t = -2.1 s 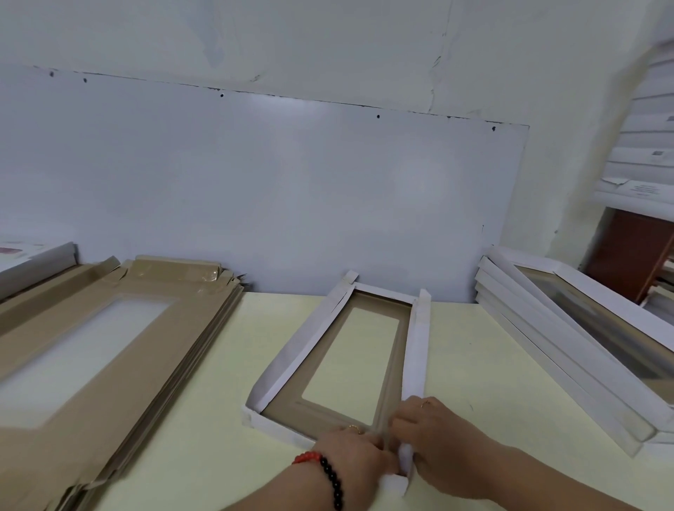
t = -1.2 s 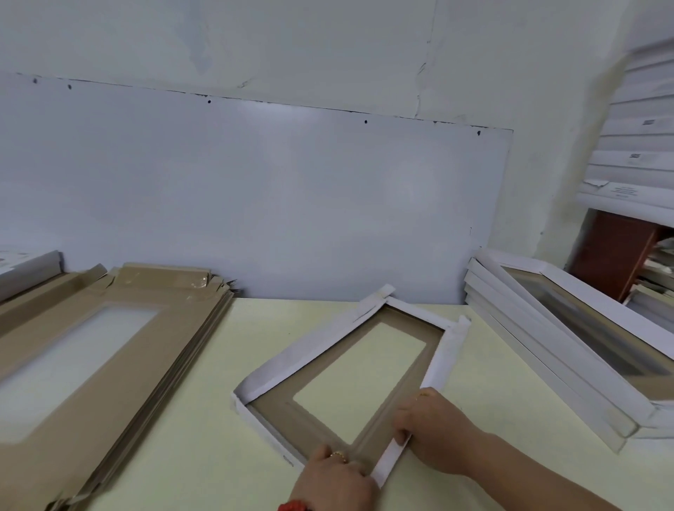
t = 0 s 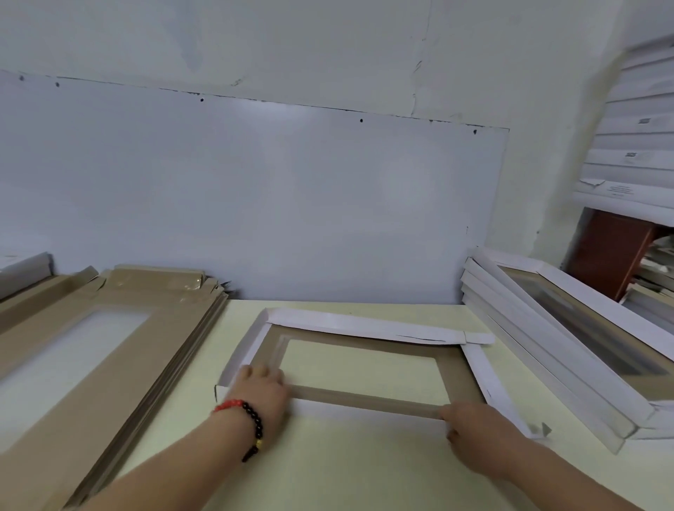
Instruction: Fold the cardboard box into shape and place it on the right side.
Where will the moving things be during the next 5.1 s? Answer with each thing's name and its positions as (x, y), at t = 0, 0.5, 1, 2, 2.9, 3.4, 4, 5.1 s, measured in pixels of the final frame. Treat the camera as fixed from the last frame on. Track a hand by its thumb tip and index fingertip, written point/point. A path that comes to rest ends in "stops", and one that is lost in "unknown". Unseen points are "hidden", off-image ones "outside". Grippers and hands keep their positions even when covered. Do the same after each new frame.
left hand: (271, 399)/(285, 389) (388, 434)/(390, 431) (405, 474)/(399, 454) (299, 415)/(314, 415) (318, 440)/(330, 441) (301, 437)/(329, 430) (302, 433)/(323, 443) (328, 463)/(308, 466)
right hand: (457, 423)/(440, 424) (442, 449)/(418, 433) (410, 464)/(408, 463) (452, 397)/(438, 373) (407, 500)/(394, 448) (403, 489)/(405, 477) outside outside

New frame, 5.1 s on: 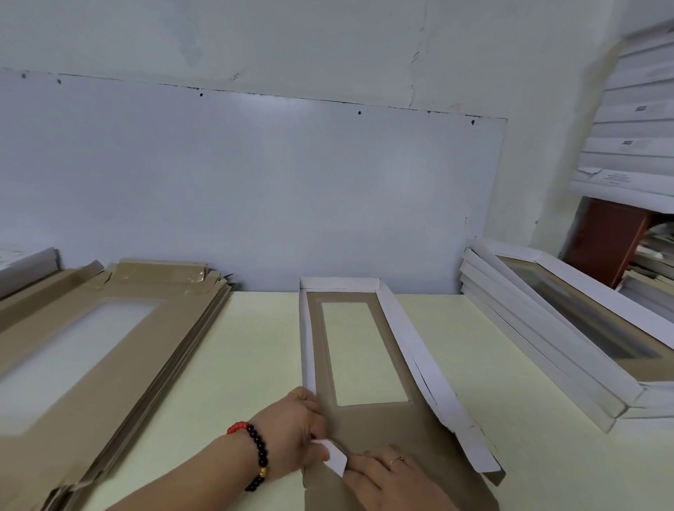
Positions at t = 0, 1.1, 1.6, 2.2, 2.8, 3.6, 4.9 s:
left hand: (329, 442)/(309, 445) (348, 470)/(328, 425) (350, 468)/(332, 425) (330, 470)/(322, 461) (329, 487)/(344, 466) (329, 428)/(338, 442) (311, 411)/(320, 374)
right hand: outside (460, 444)/(460, 444) (451, 433)/(461, 436) (465, 429)/(450, 434) (452, 462)/(445, 455) (455, 443)/(451, 440) (446, 413)/(446, 411)

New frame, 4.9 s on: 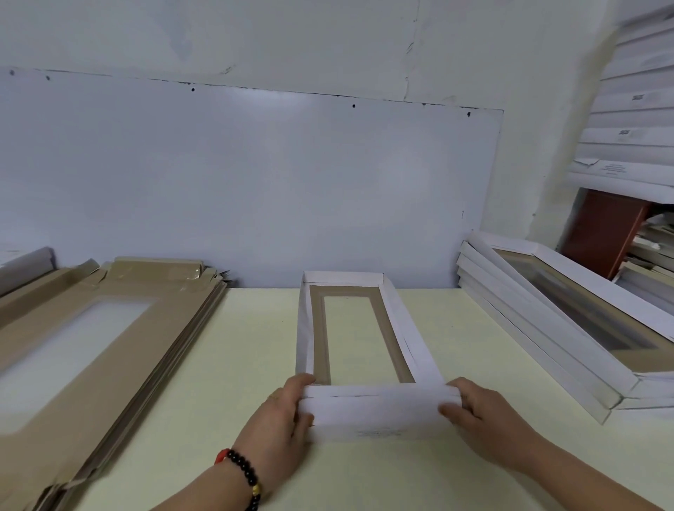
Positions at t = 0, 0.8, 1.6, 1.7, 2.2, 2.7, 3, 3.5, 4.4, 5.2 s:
left hand: (306, 406)/(314, 370) (319, 454)/(312, 454) (355, 419)/(354, 419) (347, 420)/(348, 415) (297, 413)/(323, 398) (299, 408)/(326, 403) (294, 412)/(316, 407) (295, 409)/(322, 408) (294, 409)/(312, 410) (296, 433)/(307, 421)
right hand: (441, 406)/(441, 405) (436, 415)/(443, 430) (379, 426)/(380, 427) (376, 439)/(386, 430) (374, 423)/(372, 415) (372, 422)/(369, 414) stops

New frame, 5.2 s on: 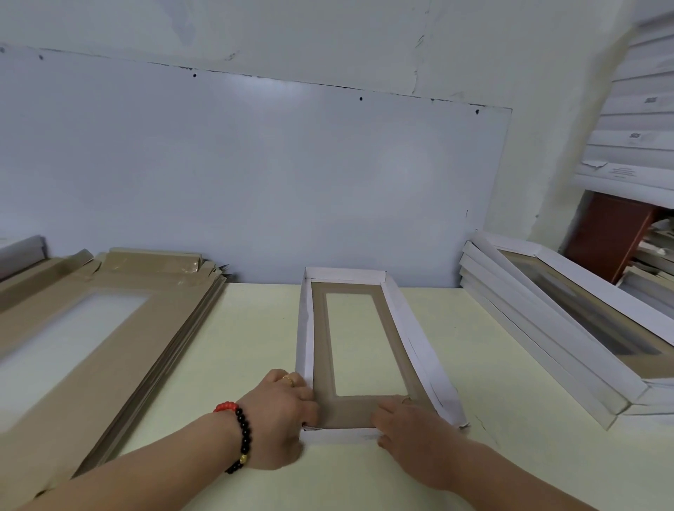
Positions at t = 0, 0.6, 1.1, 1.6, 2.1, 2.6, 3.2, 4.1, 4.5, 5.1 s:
white cardboard window box: (364, 346) (364, 347) (353, 350) (354, 349) (354, 349) (354, 350) (360, 350) (357, 359) (368, 366) (345, 368)
left hand: (300, 435)/(311, 422) (312, 423)/(323, 417) (345, 432)/(356, 427) (348, 430)/(358, 423) (347, 433)/(356, 426) (377, 443)/(403, 427) (409, 442)/(439, 428) (324, 499)/(324, 472) (291, 416)/(305, 404) (316, 411)/(328, 401)
right hand: (374, 427)/(372, 421) (389, 433)/(391, 425) (465, 423)/(419, 416) (425, 417)/(414, 415) (434, 423)/(421, 428) (457, 449)/(438, 453) (455, 435)/(443, 439) (363, 477)/(369, 465) (380, 405)/(370, 403) (378, 413)/(381, 411)

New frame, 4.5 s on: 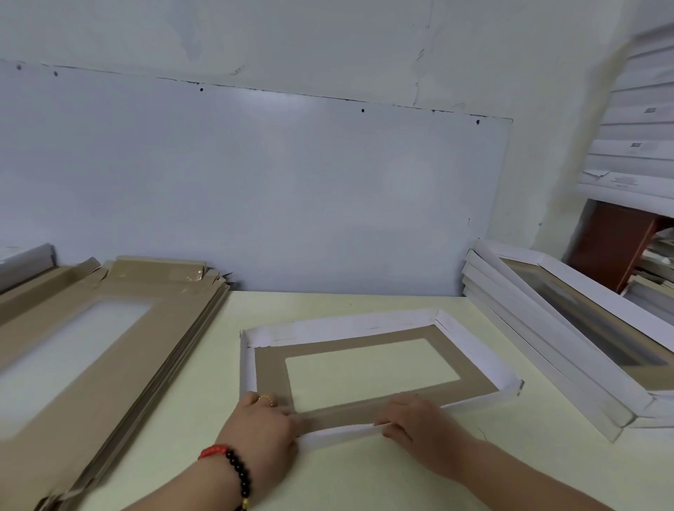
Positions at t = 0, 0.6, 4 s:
white cardboard window box: (369, 375) (346, 377) (360, 388)
left hand: (291, 425)/(305, 413) (316, 420)/(328, 410) (294, 496)/(292, 478)
right hand: (381, 415)/(371, 413) (379, 423)/(382, 421) (419, 420)/(413, 418)

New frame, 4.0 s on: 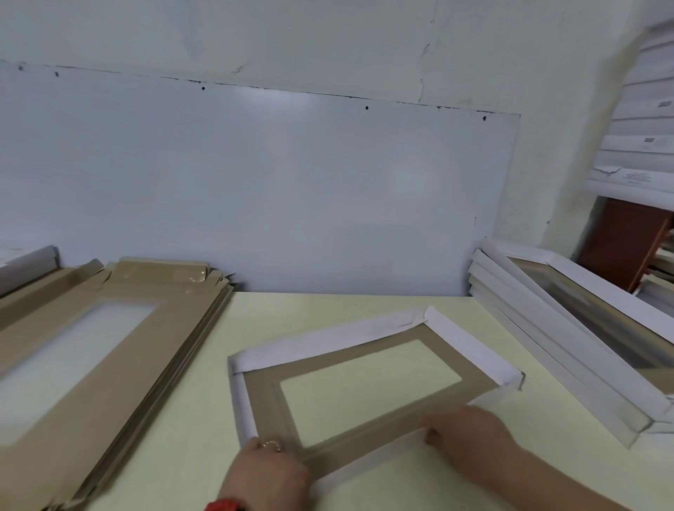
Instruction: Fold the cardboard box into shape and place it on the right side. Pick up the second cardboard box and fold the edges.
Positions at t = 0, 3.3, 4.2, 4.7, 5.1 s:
white cardboard window box: (366, 392) hidden (594, 300) stops

